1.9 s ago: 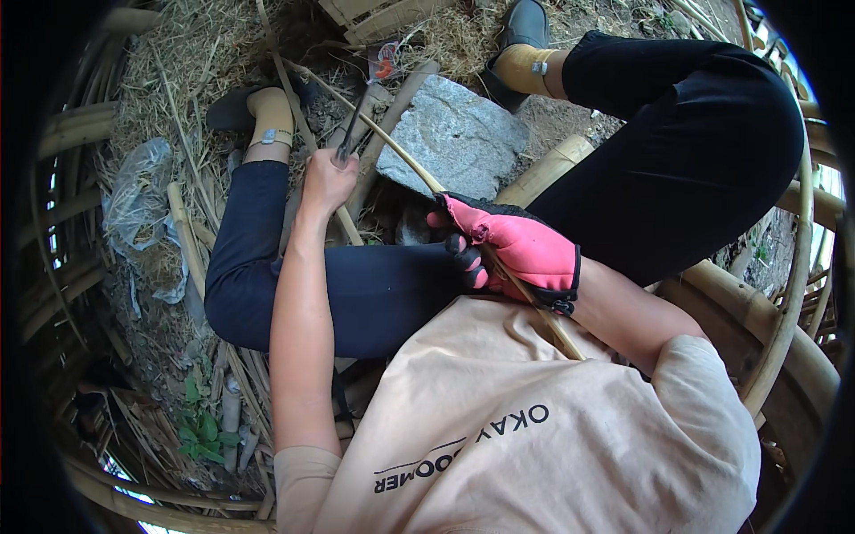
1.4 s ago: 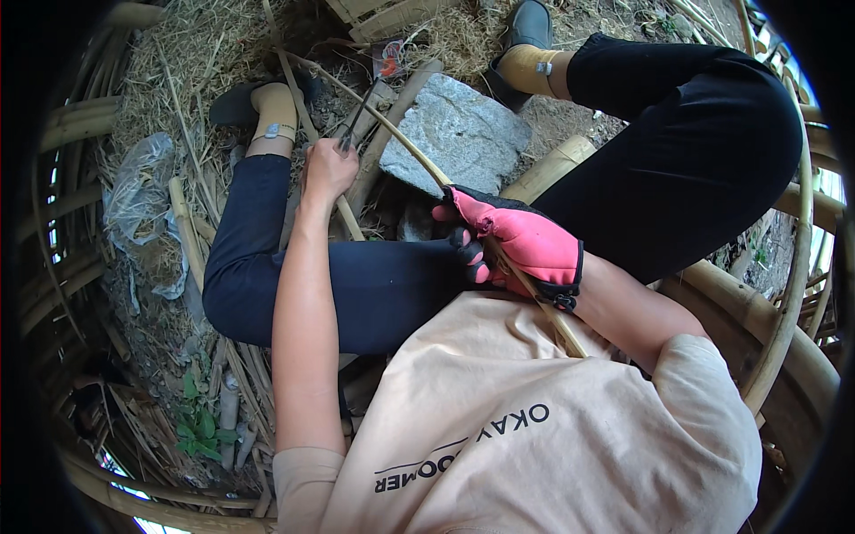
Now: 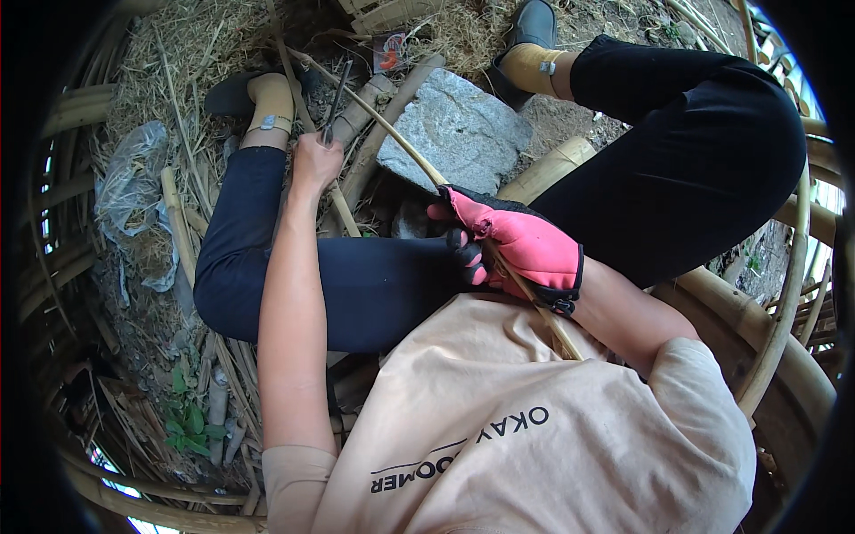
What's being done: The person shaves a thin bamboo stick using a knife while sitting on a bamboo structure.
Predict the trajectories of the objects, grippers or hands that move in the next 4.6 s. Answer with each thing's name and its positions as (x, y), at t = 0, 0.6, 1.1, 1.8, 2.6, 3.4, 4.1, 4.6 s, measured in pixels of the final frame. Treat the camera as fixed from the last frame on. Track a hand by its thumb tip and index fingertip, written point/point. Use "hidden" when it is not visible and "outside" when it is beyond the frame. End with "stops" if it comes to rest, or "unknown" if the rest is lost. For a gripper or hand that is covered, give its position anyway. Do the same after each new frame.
dark-bladed knife: (333, 113) (407, 170) (356, 140) (379, 158) (394, 165) (382, 161) (386, 160) (384, 148)
left hand: (334, 139)/(331, 151) (403, 185)/(375, 197) (354, 156)/(337, 171) (378, 172)/(357, 187) (392, 175)/(368, 191) (379, 168)/(358, 183) (383, 170)/(365, 183) (377, 154)/(358, 169)
right hand: (458, 192)/(434, 219) (455, 196)/(455, 227) (454, 198)/(439, 222) stops

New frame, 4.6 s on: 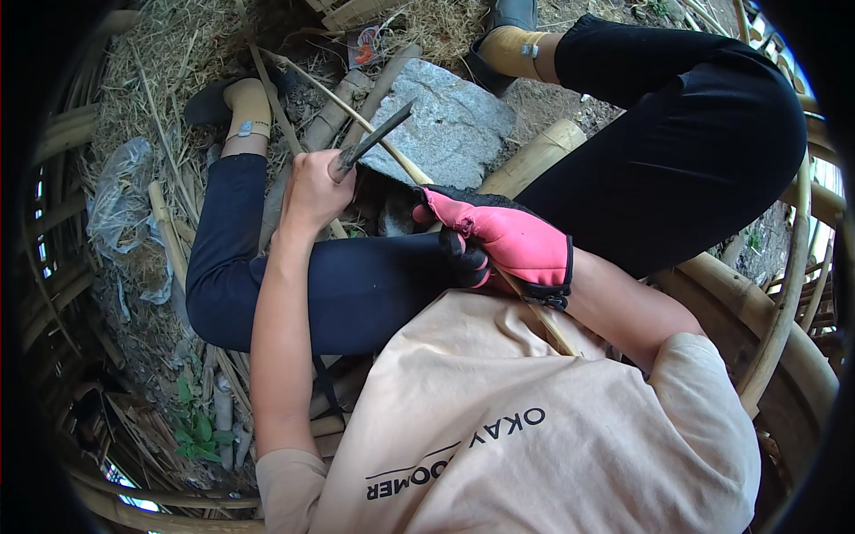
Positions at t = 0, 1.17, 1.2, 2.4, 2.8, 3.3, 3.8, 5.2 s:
dark-bladed knife: (361, 147) (349, 143) (352, 138) (311, 116) (328, 114) (322, 113) (307, 113) (367, 139)
left hand: (354, 153)/(336, 171) (349, 154)/(331, 169) (347, 152)/(330, 166) (310, 146)/(308, 154) (318, 139)/(312, 151) (320, 141)/(315, 150) (309, 143)/(304, 158) (347, 166)/(334, 179)

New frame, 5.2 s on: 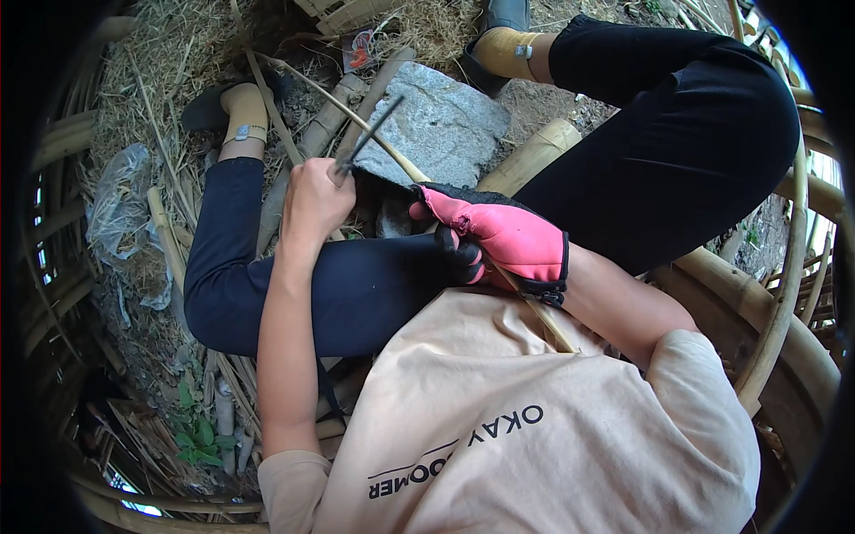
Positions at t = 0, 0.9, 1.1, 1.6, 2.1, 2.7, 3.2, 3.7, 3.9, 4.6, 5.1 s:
dark-bladed knife: (361, 144) (345, 151) (353, 148) (354, 138) (321, 127) (330, 132) (373, 159) (358, 157) (372, 159) (342, 149) (314, 130)
left hand: (342, 171)/(329, 184) (339, 163)/(325, 177) (342, 161)/(331, 170) (340, 158)/(325, 171) (314, 153)/(309, 164) (328, 153)/(318, 166) (362, 175)/(346, 187) (349, 166)/(331, 181) (360, 176)/(345, 185) (341, 160)/(324, 176) (315, 153)/(308, 164)

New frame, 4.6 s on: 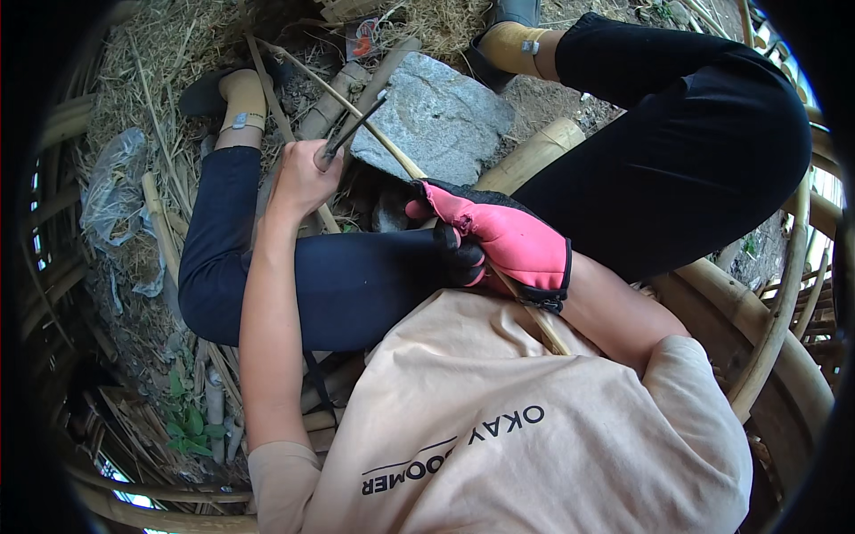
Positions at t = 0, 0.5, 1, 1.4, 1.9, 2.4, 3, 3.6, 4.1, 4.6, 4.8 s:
dark-bladed knife: (345, 136) (317, 115) (325, 110) (351, 124) (345, 117) (335, 115) (327, 107) (378, 151) (391, 158) (331, 118) (371, 145)
left hand: (343, 148)/(325, 163) (316, 140)/(308, 150) (325, 141)/(313, 152) (344, 142)/(329, 153) (343, 142)/(324, 157) (331, 135)/(317, 150) (328, 132)/(318, 148) (365, 164)/(350, 168) (379, 166)/(359, 177) (332, 144)/(321, 160) (368, 155)/(346, 172)

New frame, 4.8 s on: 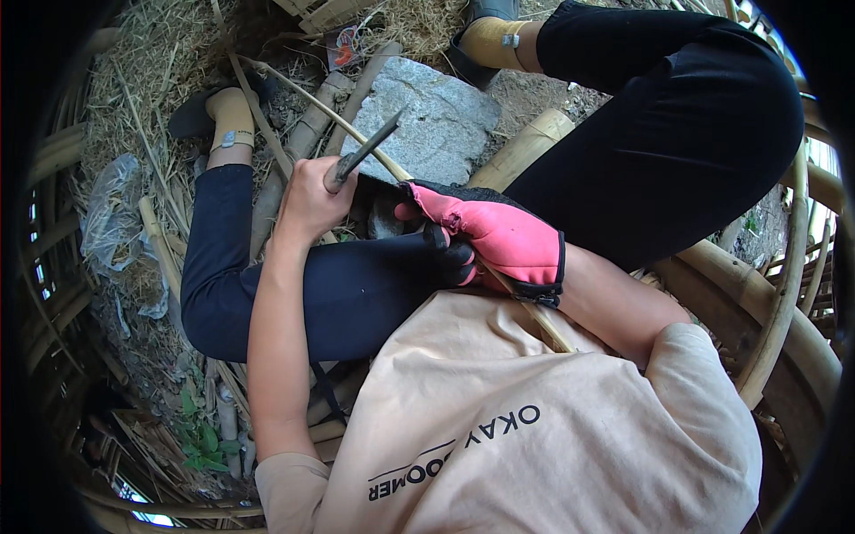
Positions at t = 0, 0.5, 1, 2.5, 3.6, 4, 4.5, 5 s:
dark-bladed knife: (358, 154) (360, 142) (311, 122) (356, 135) (336, 137) (346, 125) (335, 123) (334, 119)
left hand: (356, 164)/(336, 182) (349, 153)/(333, 168) (313, 147)/(306, 161) (347, 148)/(332, 160) (336, 162)/(321, 178) (338, 144)/(323, 160) (331, 147)/(316, 164) (321, 139)/(313, 149)

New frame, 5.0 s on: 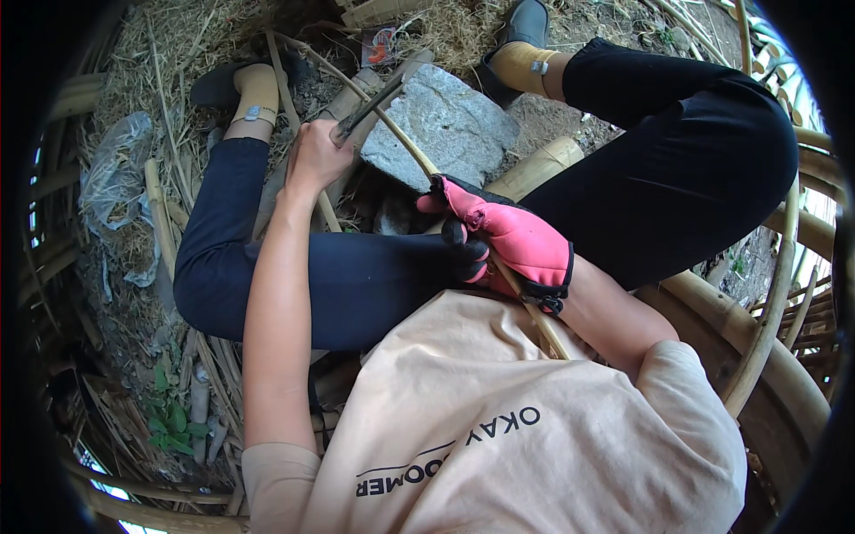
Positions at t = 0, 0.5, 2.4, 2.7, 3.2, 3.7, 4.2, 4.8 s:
dark-bladed knife: (361, 113) (364, 121) (387, 173) (365, 144) (370, 159) (332, 118) (367, 146) (337, 135)
thin bamboo stick: (433, 172) (427, 176) (425, 181) (422, 177) stops
left hand: (345, 131)/(334, 139) (363, 134)/(345, 146) (378, 190)/(359, 198) (347, 161)/(335, 173) (373, 170)/(346, 185) (334, 148)/(321, 162) (368, 157)/(346, 172) (336, 154)/(323, 169)

